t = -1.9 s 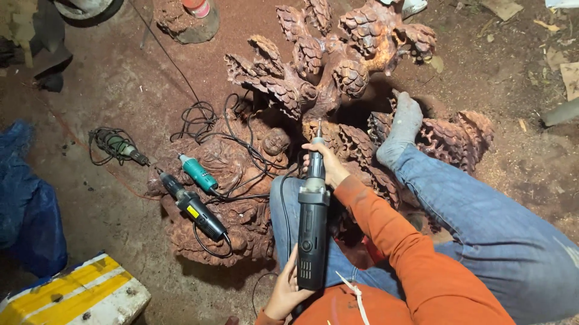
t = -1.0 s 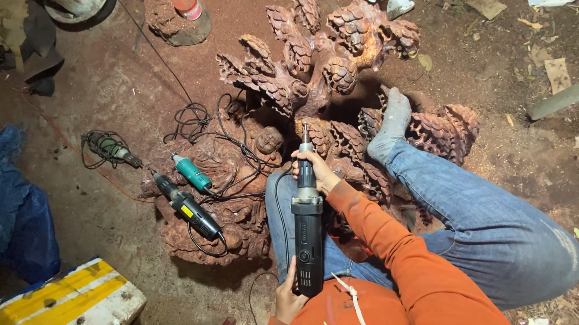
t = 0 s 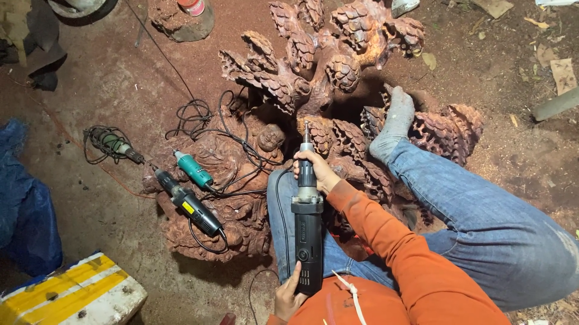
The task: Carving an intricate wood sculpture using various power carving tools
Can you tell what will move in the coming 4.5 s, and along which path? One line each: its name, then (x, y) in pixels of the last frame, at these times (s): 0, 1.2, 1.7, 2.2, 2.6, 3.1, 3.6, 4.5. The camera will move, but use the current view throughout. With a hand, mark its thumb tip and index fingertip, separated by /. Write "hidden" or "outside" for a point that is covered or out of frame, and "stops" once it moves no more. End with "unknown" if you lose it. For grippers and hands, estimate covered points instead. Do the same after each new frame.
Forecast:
large black and grey die grinder: (308, 213) (265, 221) (268, 225) (226, 207) (243, 203) (241, 198) (239, 193) (341, 183)
left hand: (308, 290)/(298, 264) (288, 234)/(271, 220) (289, 237)/(274, 225) (245, 210)/(228, 208) (256, 206)/(245, 206) (254, 199)/(239, 198) (251, 193)/(234, 191) (329, 198)/(349, 199)
right hand: (299, 155)/(297, 155) (400, 273)/(398, 284) unknown

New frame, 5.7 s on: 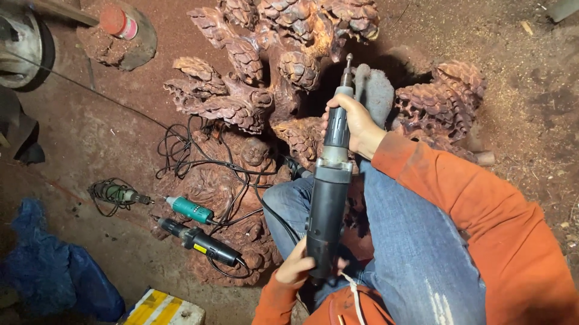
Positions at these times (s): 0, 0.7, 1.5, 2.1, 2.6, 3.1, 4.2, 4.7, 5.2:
large black and grey die grinder: (333, 176) (317, 154) (320, 159) (328, 156) (331, 158) (332, 157) (342, 163) stops
left hand: (314, 258)/(332, 228) (306, 232)/(294, 182) (313, 239)/(299, 186) (325, 233)/(311, 186) (329, 234)/(315, 190) (334, 227)/(317, 189) (343, 233)/(324, 194) (345, 232)/(322, 189) (346, 233)/(323, 189)
right hand: (331, 102)/(329, 106) (330, 76)/(327, 84) (325, 84)/(323, 90) (329, 85)/(326, 90) (330, 93)/(328, 96) (327, 92)/(327, 98) (336, 100)/(336, 106) stops

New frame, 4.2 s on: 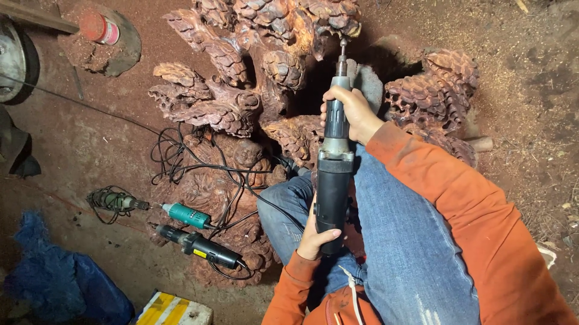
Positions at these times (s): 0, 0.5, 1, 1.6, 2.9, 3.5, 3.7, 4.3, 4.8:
large black and grey die grinder: (336, 159) (335, 157) (334, 158) (335, 158) (334, 154) (329, 156) (332, 155) (331, 153) (330, 148)
right hand: (325, 94)/(326, 100) (324, 92)/(326, 97) (324, 95)/(325, 99) (325, 93)/(327, 98) (324, 89)/(327, 94) (314, 91)/(318, 99) (320, 92)/(323, 97) (316, 88)/(320, 92) (312, 85)/(315, 88)

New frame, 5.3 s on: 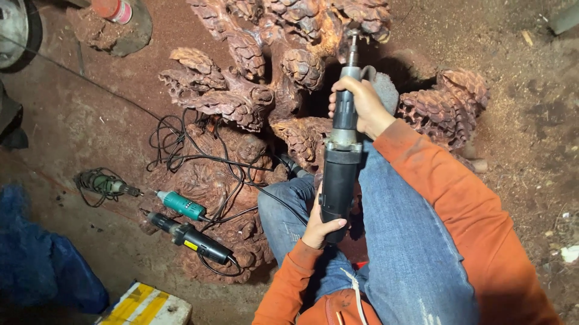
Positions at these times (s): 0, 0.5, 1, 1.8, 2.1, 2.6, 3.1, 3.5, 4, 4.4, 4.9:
large black and grey die grinder: (343, 152) (339, 144) (339, 135) (339, 128) (340, 127) (341, 128) (339, 123) (335, 126) (324, 122) stops
left hand: (354, 224)/(327, 181) (340, 214)/(322, 175) (336, 205)/(321, 166) (342, 199)/(329, 165) (344, 198)/(330, 164) (348, 199)/(331, 164) (344, 196)/(327, 160) (339, 197)/(322, 164) (321, 192)/(305, 155) (323, 193)/(306, 158) (321, 189)/(304, 153)
right hand: (334, 85)/(334, 90) (328, 74)/(335, 66) (330, 60)/(338, 52) (325, 54)/(333, 56) (326, 52)/(335, 55) (325, 53)/(333, 55) (324, 48)/(331, 53) (319, 54)/(329, 56) (320, 45)/(325, 51) stops

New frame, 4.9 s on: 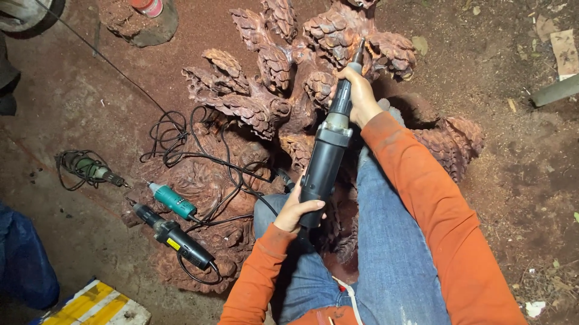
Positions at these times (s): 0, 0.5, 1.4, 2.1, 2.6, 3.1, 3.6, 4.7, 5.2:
large black and grey die grinder: (333, 139) (335, 147) (342, 147) (344, 150) (345, 154) (347, 162) (346, 167) (338, 166) (350, 173)
left hand: (325, 201)/(311, 166) (335, 210)/(317, 176) (344, 210)/(324, 176) (345, 214)/(323, 176) (347, 219)/(325, 181) (352, 222)/(330, 189) (351, 228)/(329, 194) (333, 231)/(316, 188) (344, 238)/(331, 198)
right hand: (339, 74)/(341, 80) (335, 82)/(340, 78) (339, 84)/(341, 87) (344, 89)/(342, 83) (343, 95)/(344, 89) (342, 101)/(344, 93) (343, 107)/(344, 97) (345, 106)/(345, 100) (355, 115)/(351, 108)

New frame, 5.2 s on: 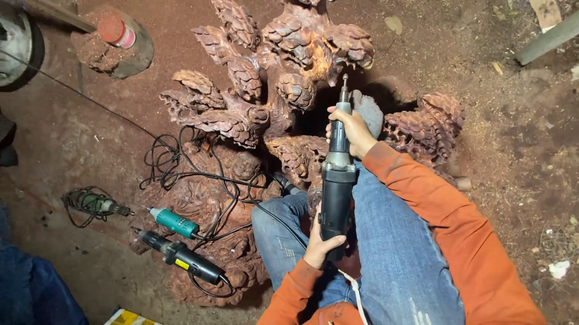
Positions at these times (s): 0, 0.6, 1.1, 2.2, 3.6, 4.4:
left hand: (343, 241)/(326, 201) (337, 238)/(321, 199) (333, 240)/(317, 201) (338, 233)/(321, 195) (352, 225)/(325, 189) (348, 232)/(323, 198)
right hand: (333, 116)/(329, 109) (327, 112)/(327, 110) (321, 115)/(322, 114) (325, 109)/(326, 110) (324, 104)/(324, 101) (327, 112)/(330, 114)

